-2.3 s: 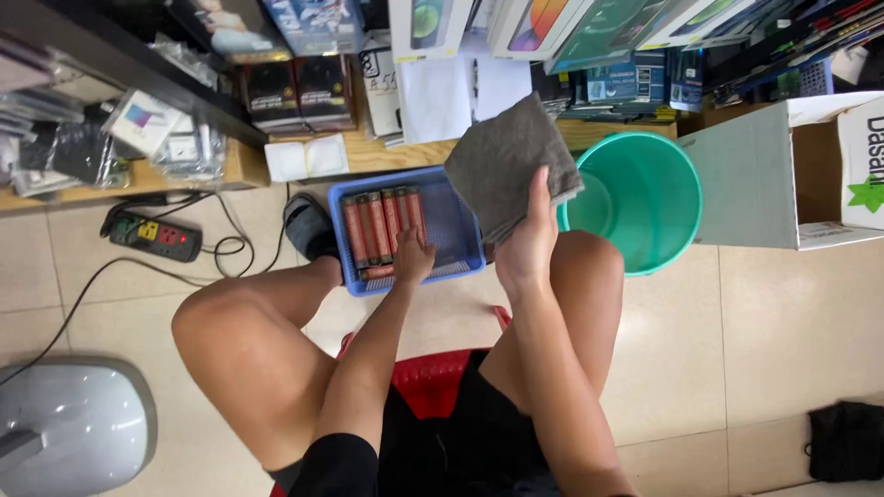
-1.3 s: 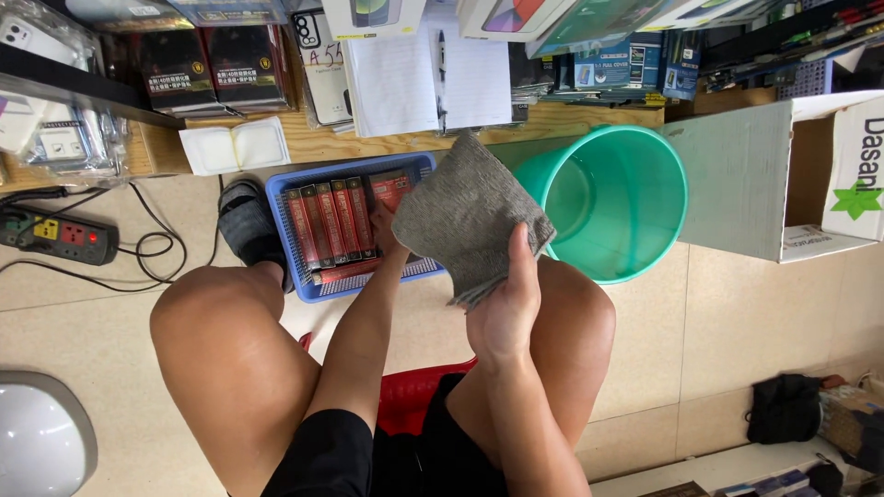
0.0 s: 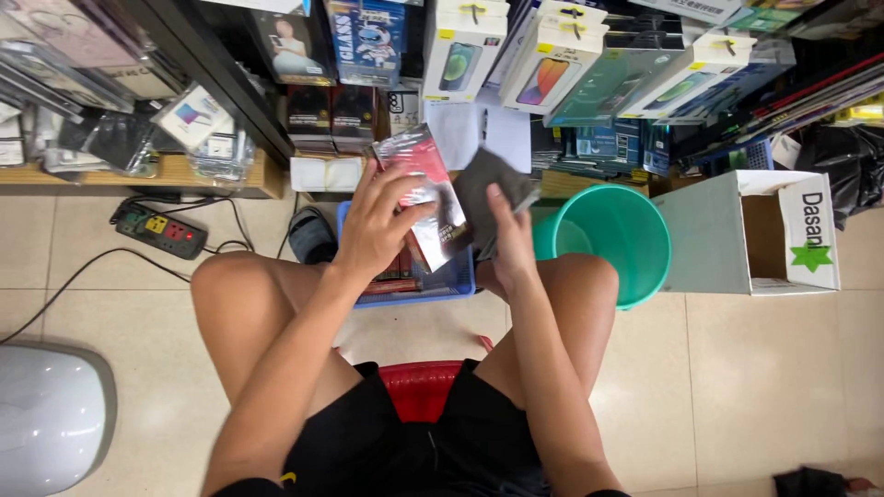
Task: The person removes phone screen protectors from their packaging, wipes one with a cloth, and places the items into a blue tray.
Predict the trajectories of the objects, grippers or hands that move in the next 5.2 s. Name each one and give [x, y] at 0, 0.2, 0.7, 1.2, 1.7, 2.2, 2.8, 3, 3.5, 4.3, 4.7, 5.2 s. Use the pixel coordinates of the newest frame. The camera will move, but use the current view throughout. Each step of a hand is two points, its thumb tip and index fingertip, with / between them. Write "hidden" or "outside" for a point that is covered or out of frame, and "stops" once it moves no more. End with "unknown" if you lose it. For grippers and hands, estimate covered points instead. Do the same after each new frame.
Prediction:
gray cleaning cloth: [489, 191] [459, 207] [425, 220] [384, 246] [428, 171] [459, 176] [423, 202] [440, 188] [468, 154] [396, 230] [409, 191] [456, 164]
red screen protector box: [425, 196] [404, 188] [374, 189] [373, 186] [416, 237] [372, 166] [383, 186] [402, 217] [415, 199] [366, 190] [393, 224] [409, 236]
left hand: [413, 204]/[430, 204] [383, 184]/[407, 175] [320, 146]/[377, 134] [335, 139]/[349, 124] [416, 186]/[427, 166] [306, 120]/[352, 104] [375, 140]/[355, 122] [401, 164]/[389, 150] [400, 150]/[386, 133] [335, 127]/[348, 138] [398, 154]/[410, 146] [403, 167]/[424, 157]
right hand: [491, 180]/[503, 185] [420, 210]/[430, 198] [409, 207]/[427, 211] [377, 273]/[365, 225] [408, 189]/[417, 184] [495, 161]/[463, 160] [395, 222]/[398, 197] [407, 198]/[432, 194] [511, 172]/[464, 146] [358, 248]/[373, 209] [390, 203]/[393, 191] [469, 141]/[469, 157]

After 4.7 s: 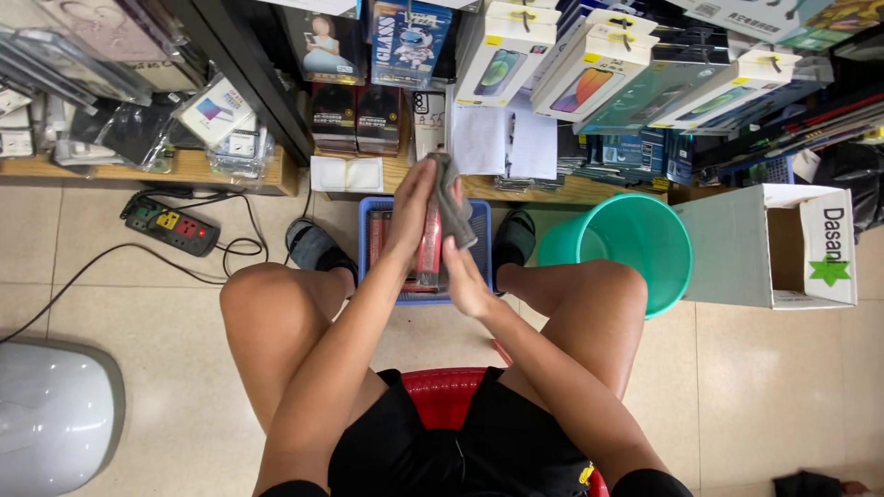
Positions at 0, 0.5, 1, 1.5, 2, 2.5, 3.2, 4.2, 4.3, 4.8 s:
gray cleaning cloth: [453, 203] [503, 177] [482, 232] [467, 215] [507, 188] [434, 226] [493, 207] [519, 210] [550, 194] [643, 259]
red screen protector box: [431, 235] [453, 249] [421, 187] [431, 225] [459, 232] [394, 194] [383, 143] [465, 186] [462, 185] [428, 177]
left hand: [442, 164]/[451, 155] [452, 180]/[468, 168] [363, 150]/[367, 128] [430, 162]/[426, 156] [444, 171]/[449, 176] [351, 168]/[362, 179] [379, 132]/[297, 119] [470, 198]/[463, 174] [473, 200]/[460, 161] [445, 189]/[410, 170]
right hand: [438, 217]/[432, 201] [524, 156]/[512, 167] [458, 221]/[463, 205] [463, 237]/[462, 189] [530, 178]/[518, 186] [426, 256]/[430, 211] [548, 189]/[521, 183] [551, 178]/[545, 193] [593, 166]/[585, 182] [655, 243]/[653, 255]

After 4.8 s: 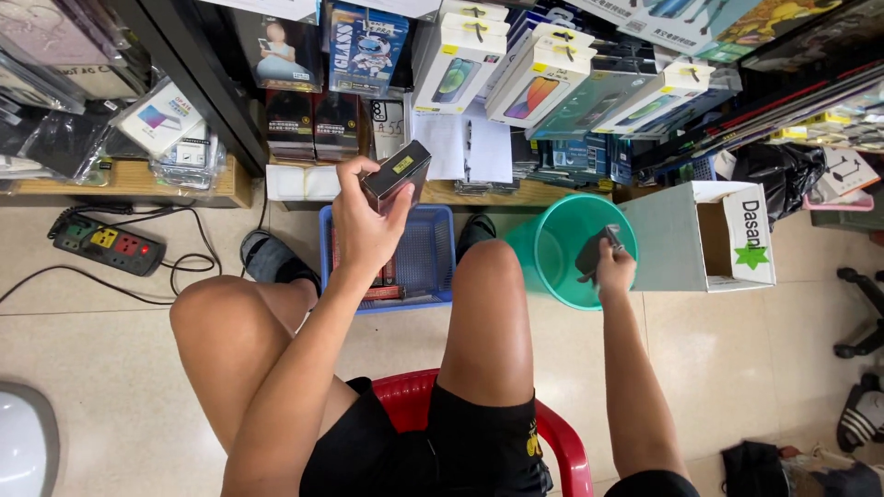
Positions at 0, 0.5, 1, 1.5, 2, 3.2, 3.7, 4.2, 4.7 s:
red screen protector box: [394, 177] [405, 180] [423, 190] [414, 195] [419, 200] [417, 197] [412, 196] [410, 184] [415, 192]
left hand: [410, 189]/[376, 171] [418, 188]/[393, 164] [446, 230]/[431, 165] [444, 215]/[417, 154] [429, 217]/[431, 166] [443, 226]/[424, 182] [436, 226]/[417, 185] [442, 221]/[397, 137] [447, 226]/[403, 150]
right hand: [604, 239]/[604, 250] [517, 185]/[510, 173] [426, 194]/[428, 161] [426, 200]/[430, 170] [426, 218]/[437, 181] [437, 191]/[427, 185] [431, 228]/[428, 192] [443, 204]/[436, 183] [443, 210]/[428, 194]

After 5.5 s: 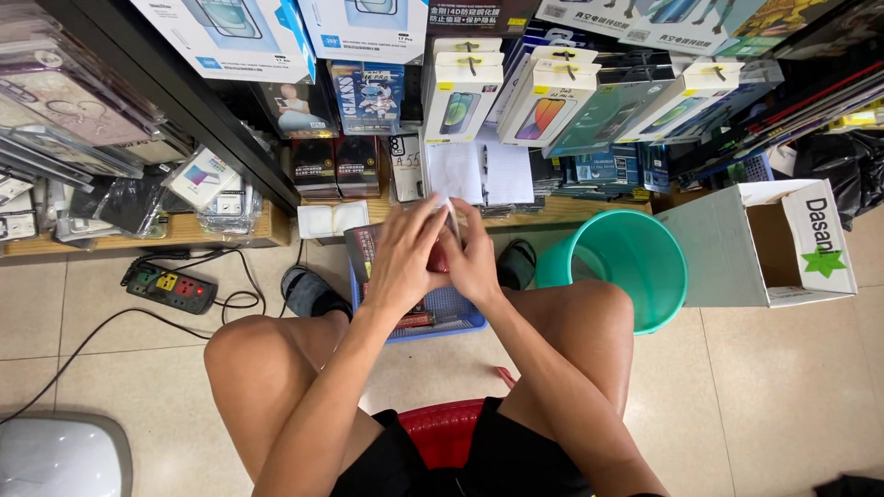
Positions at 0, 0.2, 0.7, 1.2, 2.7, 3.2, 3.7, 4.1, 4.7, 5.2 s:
red screen protector box: [401, 246] [426, 202] [418, 194] [407, 190] [375, 193] [372, 191] [356, 203] [367, 204] [363, 206] [354, 204]
stack of screen protectors in white sleeves: hidden hidden hidden [470, 228] [461, 227] [456, 233] [451, 240] [419, 270] [414, 269] [412, 264]
left hand: [461, 272]/[446, 209] [469, 249]/[420, 184] [437, 226]/[416, 213] [422, 225]/[405, 205] [365, 204]/[386, 184] [365, 198]/[384, 180] [341, 194]/[367, 183] [344, 198]/[398, 194] [350, 191]/[399, 197] [342, 189]/[386, 193]
right hand: [443, 230]/[449, 199] [482, 204]/[490, 185] [481, 198]/[453, 198] [469, 199]/[459, 207] [447, 212]/[457, 210] [439, 213]/[443, 218] [436, 242]/[450, 231] [417, 262]/[408, 260] [413, 268]/[401, 250] [411, 270]/[400, 249]

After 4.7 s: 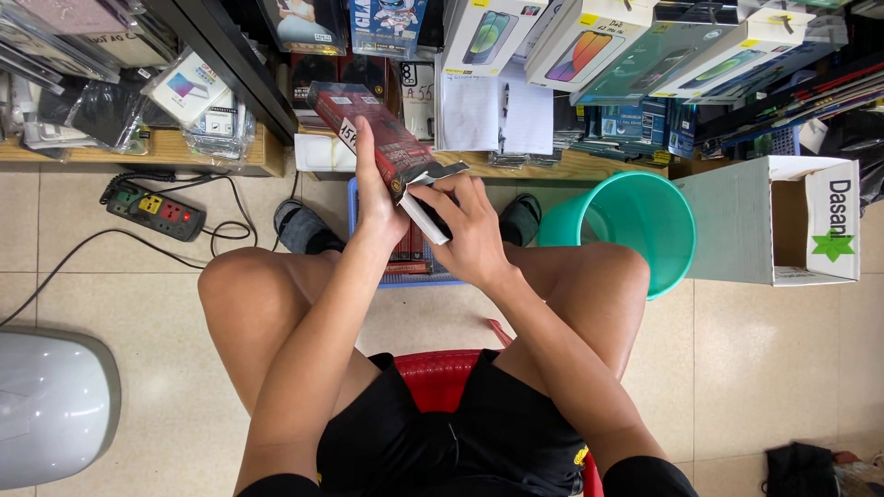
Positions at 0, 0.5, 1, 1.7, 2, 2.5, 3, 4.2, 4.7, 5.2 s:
red screen protector box: [376, 138] [364, 134] [350, 119] [339, 112] [326, 108] [297, 120] [362, 133] [469, 250] [461, 227] [461, 246]
stack of screen protectors in white sleeves: [428, 214] [425, 209] [423, 212] [420, 226] [417, 219] [469, 121] [545, 108] [572, 120] [553, 123] [538, 121]
left hand: [363, 118]/[414, 131] [354, 115]/[400, 126] [326, 110]/[381, 102] [302, 117]/[378, 89] [301, 116]/[362, 91] [223, 126]/[288, 85] [317, 116]/[372, 121] [460, 248]/[473, 237] [449, 244]/[460, 234] [448, 165]/[447, 175]
right hand: [426, 213]/[416, 192] [423, 215]/[414, 190] [424, 217]/[419, 187] [403, 235]/[429, 212] [432, 216]/[411, 200] [522, 168]/[522, 147] [577, 154]/[557, 159] [595, 157]/[584, 161] [581, 151]/[572, 157] [575, 152]/[565, 157]

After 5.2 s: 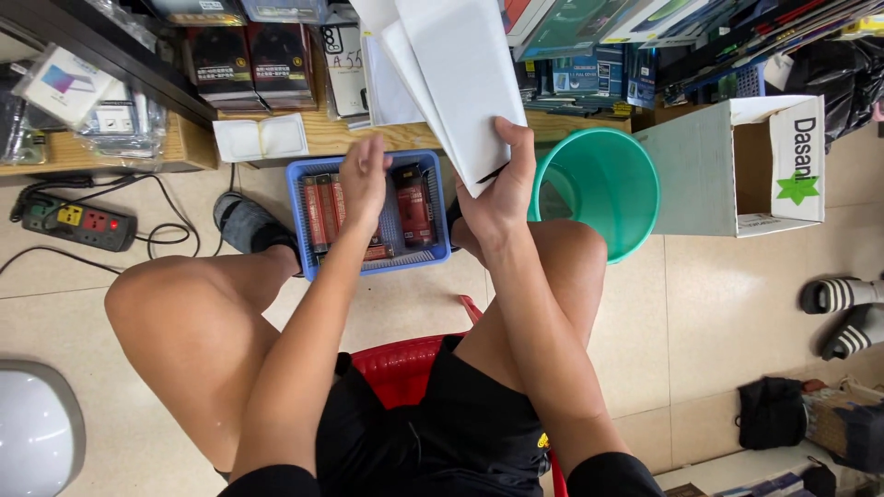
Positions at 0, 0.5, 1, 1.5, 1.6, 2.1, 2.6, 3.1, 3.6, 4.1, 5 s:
stack of screen protectors in white sleeves: [453, 80] [347, 121] [389, 125] [383, 155] [387, 153] [357, 119] [326, 100] [384, 161] [365, 187] [354, 202] [307, 152]
left hand: [380, 137]/[383, 148] [358, 157]/[349, 132] [401, 177]/[384, 159] [400, 177]/[367, 128] [408, 184]/[382, 132] [372, 138]/[368, 145] [334, 97]/[281, 90] [382, 204]/[365, 118] [385, 207]/[408, 169] [364, 201]/[396, 218] [304, 139]/[333, 88]
right hand: [498, 114]/[490, 120] [433, 117]/[400, 133] [460, 123]/[405, 130] [425, 124]/[385, 129] [426, 129]/[386, 133] [445, 124]/[386, 124] [389, 130]/[377, 126] [374, 166]/[405, 176] [363, 206]/[371, 111] [350, 195]/[382, 116] [344, 246]/[346, 173]

